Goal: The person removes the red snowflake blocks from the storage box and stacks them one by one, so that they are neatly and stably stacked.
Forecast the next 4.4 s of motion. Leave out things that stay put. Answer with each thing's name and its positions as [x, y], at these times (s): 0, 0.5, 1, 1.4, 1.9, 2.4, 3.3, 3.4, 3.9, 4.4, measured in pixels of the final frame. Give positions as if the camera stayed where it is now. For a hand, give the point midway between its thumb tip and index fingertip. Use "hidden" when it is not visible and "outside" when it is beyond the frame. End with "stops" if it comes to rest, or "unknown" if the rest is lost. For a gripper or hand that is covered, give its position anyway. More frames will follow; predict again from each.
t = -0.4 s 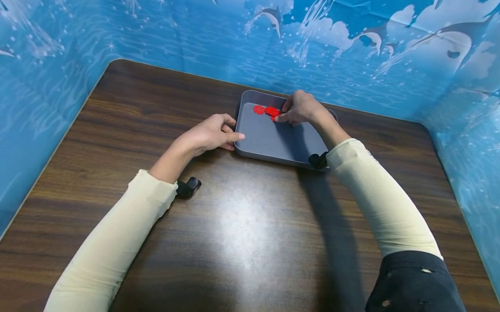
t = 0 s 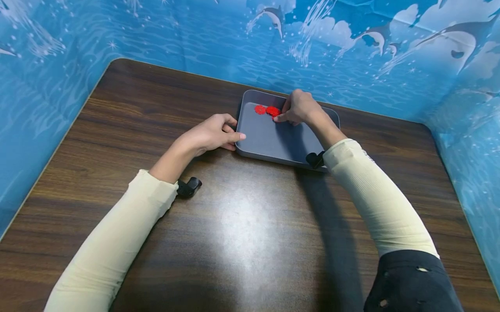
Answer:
red snowflake block: [277, 114] [277, 115] [279, 116] [282, 117] [288, 117] [308, 115] [355, 127] [356, 129] [354, 142] [352, 144]
right hand: [274, 119] [276, 119] [277, 121] [279, 118] [285, 116] [303, 113] [353, 125] [356, 128] [355, 139] [353, 141]

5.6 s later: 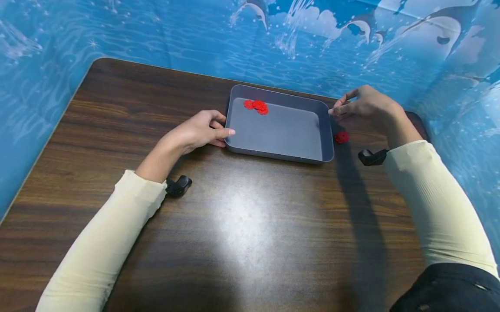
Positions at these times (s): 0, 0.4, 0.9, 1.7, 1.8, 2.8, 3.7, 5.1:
red snowflake block: [259, 105] [259, 105] [259, 105] [262, 112] [263, 113] [270, 112] [307, 106] [344, 134]
right hand: [326, 111] [294, 106] [271, 110] [257, 112] [259, 113] [266, 111] [303, 103] [344, 130]

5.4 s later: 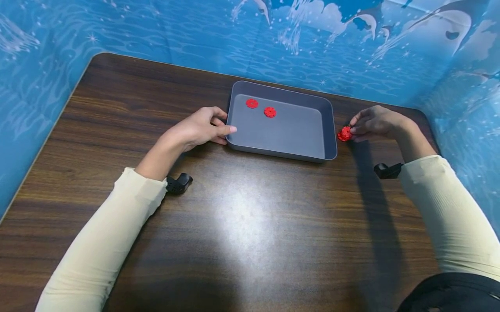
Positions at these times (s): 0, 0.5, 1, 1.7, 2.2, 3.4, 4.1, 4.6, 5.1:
red snowflake block: [270, 112] [270, 112] [270, 112] [270, 112] [270, 112] [269, 111] [284, 109] [307, 108] [340, 111]
right hand: [346, 128] [347, 127] [341, 118] [299, 102] [274, 106] [266, 112] [279, 108] [302, 104] [336, 109]

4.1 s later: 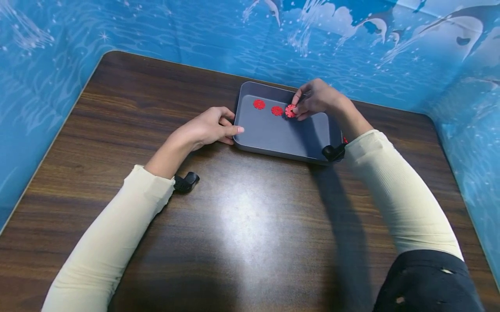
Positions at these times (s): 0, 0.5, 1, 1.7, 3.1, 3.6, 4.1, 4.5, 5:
red snowflake block: [291, 111] [314, 110] [348, 114] [357, 131] [353, 136] stops
right hand: [286, 109] [310, 106] [343, 112] [356, 130] [352, 128] [327, 110] [294, 106] [272, 109] [270, 113]

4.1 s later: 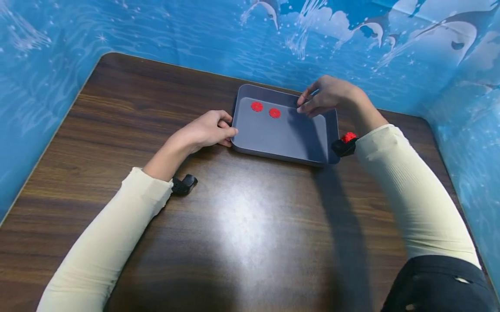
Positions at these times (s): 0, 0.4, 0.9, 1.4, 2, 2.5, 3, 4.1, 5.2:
red snowflake block: [274, 113] [274, 113] [273, 113] [273, 113] [277, 115] [291, 114] [319, 110] [357, 133] [351, 137]
right hand: [291, 108] [270, 111] [268, 116] [268, 116] [272, 115] [285, 111] [314, 106] [352, 130] [352, 132]

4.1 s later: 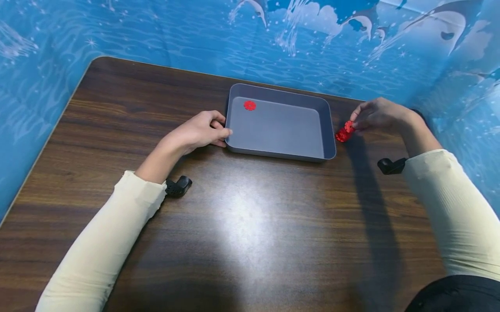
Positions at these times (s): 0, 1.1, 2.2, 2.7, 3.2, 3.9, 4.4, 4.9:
red snowflake block: [250, 106] [250, 106] [250, 106] [250, 106] [250, 106] [252, 115] [254, 113] [257, 114]
right hand: [346, 125] [347, 127] [311, 102] [278, 108] [258, 107] [247, 115] [252, 115] [251, 113]

